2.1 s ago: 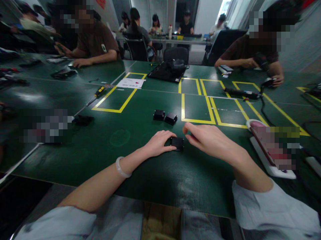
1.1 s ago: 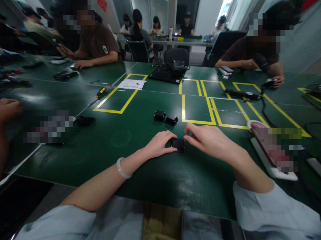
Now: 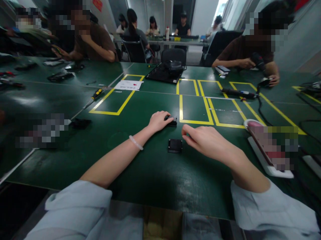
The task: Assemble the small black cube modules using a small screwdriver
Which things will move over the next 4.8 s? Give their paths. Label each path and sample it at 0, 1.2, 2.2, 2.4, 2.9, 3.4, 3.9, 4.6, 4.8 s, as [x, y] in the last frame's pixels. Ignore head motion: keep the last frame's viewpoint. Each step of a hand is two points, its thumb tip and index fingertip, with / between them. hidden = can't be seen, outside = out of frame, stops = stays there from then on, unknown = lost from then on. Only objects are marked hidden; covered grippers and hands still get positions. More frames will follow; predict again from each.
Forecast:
small black cube module: [166, 119] [161, 124] stops
left hand: [173, 118]/[170, 117] [176, 151]/[176, 141] stops

